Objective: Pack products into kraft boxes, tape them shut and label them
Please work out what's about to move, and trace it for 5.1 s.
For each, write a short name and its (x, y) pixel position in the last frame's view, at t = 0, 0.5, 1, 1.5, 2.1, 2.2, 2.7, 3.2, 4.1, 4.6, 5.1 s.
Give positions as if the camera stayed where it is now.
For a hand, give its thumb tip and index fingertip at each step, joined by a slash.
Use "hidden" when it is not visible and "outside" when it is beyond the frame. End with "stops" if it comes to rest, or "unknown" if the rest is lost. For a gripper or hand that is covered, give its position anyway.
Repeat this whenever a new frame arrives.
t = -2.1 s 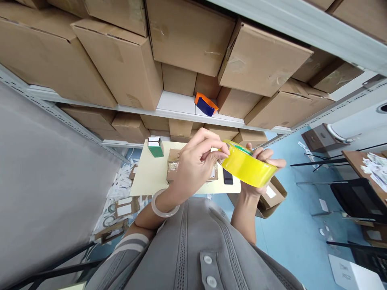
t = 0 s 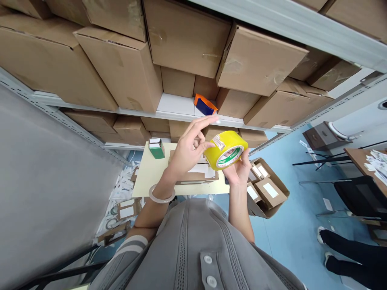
yellow packing tape roll: (227, 150) (226, 154) (225, 152) (225, 151) (229, 156) (230, 157) (230, 156) (225, 160) (227, 164) (226, 163) (227, 160)
left hand: (218, 143)/(217, 120) (216, 149)/(217, 135) (218, 149)/(215, 135) (214, 144)/(207, 125) (221, 150)/(222, 146) (221, 151)/(222, 147) (222, 154)/(222, 142) (222, 160)/(218, 158) (216, 151)/(219, 154) (213, 147)/(215, 152) (212, 142)/(217, 143)
right hand: (249, 146)/(234, 146) (247, 147)/(233, 145) (246, 147)/(234, 149) (245, 147)/(237, 147) (250, 151)/(239, 146) (251, 151)/(240, 146) (251, 150)/(240, 146) (241, 147)/(227, 147) (246, 153)/(237, 150) (246, 151)/(236, 150) (249, 150)/(239, 151)

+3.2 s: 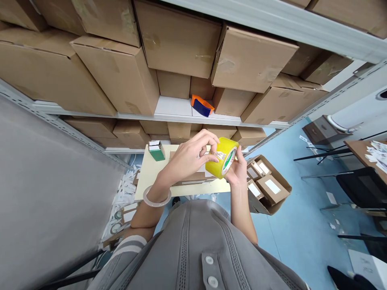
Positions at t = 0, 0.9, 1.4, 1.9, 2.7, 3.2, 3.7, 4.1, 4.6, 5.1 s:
yellow packing tape roll: (222, 157) (224, 160) (224, 159) (225, 157) (224, 157) (224, 156) (227, 154) (228, 155) (227, 157) (230, 152)
left hand: (218, 157)/(215, 155) (212, 148)/(216, 151) (209, 144)/(212, 150) (207, 140)/(213, 141) (210, 142)/(211, 149) (208, 143)/(209, 148) (210, 140)/(211, 144) (210, 141)/(211, 134) (214, 144)/(217, 147) (209, 139)/(209, 145)
right hand: (237, 144)/(224, 145) (243, 149)/(234, 147) (242, 147)/(233, 147) (245, 146)/(236, 147) (244, 148)/(235, 144) (244, 149)/(233, 146) (247, 144)/(238, 145) (249, 145)/(237, 146) (247, 147)/(237, 144) (250, 143)/(239, 147)

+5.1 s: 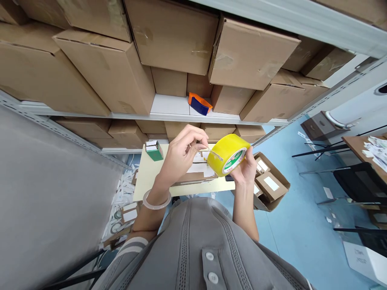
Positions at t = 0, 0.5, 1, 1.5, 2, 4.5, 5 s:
yellow packing tape roll: (229, 155) (226, 154) (224, 157) (218, 160) (213, 165) hidden hidden
left hand: (206, 142)/(207, 148) (213, 154)/(209, 144) (219, 152)/(216, 156) (215, 145)/(213, 152) (211, 147)/(211, 154) unknown
right hand: (250, 145)/(238, 149) (246, 144)/(233, 147) (241, 143)/(228, 147) (230, 156)/(220, 149) (219, 157)/(206, 142) (158, 179)/(165, 183) (198, 109)/(201, 103)

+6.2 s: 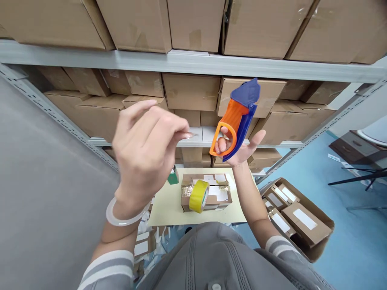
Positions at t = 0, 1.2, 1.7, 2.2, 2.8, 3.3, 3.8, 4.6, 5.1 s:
yellow packing tape roll: (199, 196) (214, 184) (221, 186) (215, 193) (211, 188) (204, 207) (208, 201) (209, 194) (205, 186)
orange and blue tape dispenser: (236, 119) (266, 148) (247, 168) (244, 174) (242, 175) hidden hidden (244, 173) (232, 163)
left hand: (182, 129)/(187, 136) (227, 101)/(221, 111) (237, 125)/(242, 135) (240, 135)/(248, 144) (247, 135)/(246, 146) (249, 142)/(252, 155) (248, 144)/(250, 155) (243, 139)/(239, 145) (236, 135)/(233, 138)
right hand: (245, 125)/(211, 127) (264, 160)/(241, 154) (242, 180)/(244, 177) (243, 185)/(242, 181) (246, 186)/(242, 185) unknown

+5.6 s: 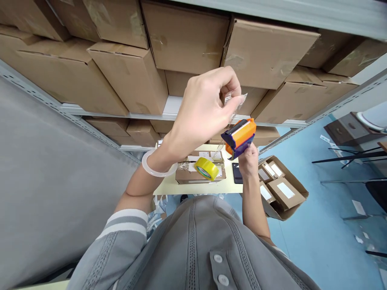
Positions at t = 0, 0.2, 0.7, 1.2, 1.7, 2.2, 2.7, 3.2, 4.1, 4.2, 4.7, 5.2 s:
yellow packing tape roll: (206, 168) (210, 169) (211, 171) (200, 181) (195, 182) (189, 177) (193, 188) (219, 174) (219, 170) (226, 167) (236, 181) (239, 162)
orange and blue tape dispenser: (239, 137) (238, 136) (237, 144) (234, 157) (234, 161) (229, 165) (247, 179) (233, 130) (208, 107) stops
left hand: (257, 98)/(240, 102) (252, 98)/(237, 101) (240, 108)/(237, 112) (238, 116)/(233, 123) (234, 115)/(231, 120) (240, 124)/(237, 129) (241, 122)/(236, 126) (230, 123)/(225, 124) (225, 147)/(233, 152) (234, 148)/(236, 158) (182, 93)/(166, 99) (158, 154)/(156, 156)
right hand: (248, 147)/(236, 144) (253, 143)/(238, 143) (249, 152)/(235, 151) (261, 167)/(249, 159) (258, 177)/(247, 168) (253, 178)/(242, 167) (280, 180)/(258, 174) (239, 138)/(238, 139) (221, 159)/(217, 149) (218, 177)/(213, 163) (221, 180)/(215, 178) (235, 161)/(232, 164)

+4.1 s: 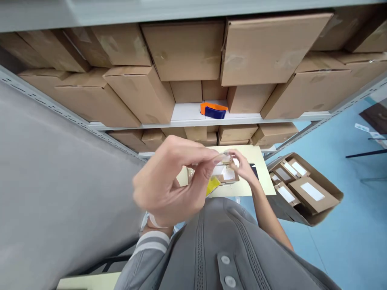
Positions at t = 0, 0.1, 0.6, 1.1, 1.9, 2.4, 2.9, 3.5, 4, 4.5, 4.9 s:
yellow packing tape roll: (212, 185) (220, 181) (238, 192) (248, 166) (245, 159) (244, 161) (241, 163) (229, 163) (209, 155) (205, 154) (212, 165)
orange and blue tape dispenser: (213, 110) (213, 110) (213, 110) (213, 110) (213, 110) (213, 110) (213, 110) (213, 110) (189, 109) (186, 109) (170, 133)
left hand: (219, 160)/(225, 167) (228, 161)/(230, 171) (175, 109)/(163, 116) (168, 161)/(166, 163) (191, 171)/(192, 175) (179, 170)/(186, 168) (181, 167)/(180, 169) (220, 166)/(229, 154) (203, 161)/(199, 151) (198, 161)/(195, 151) (203, 167)/(205, 154)
right hand: (229, 162)/(224, 152) (228, 182)/(222, 167) (231, 185)/(225, 183) (244, 165)/(242, 167) (236, 162)/(237, 159) (236, 164)/(235, 159) (233, 165)/(234, 162) (231, 161)/(232, 161) (215, 115)/(214, 111) (216, 123)/(214, 107) (227, 145)/(226, 145)

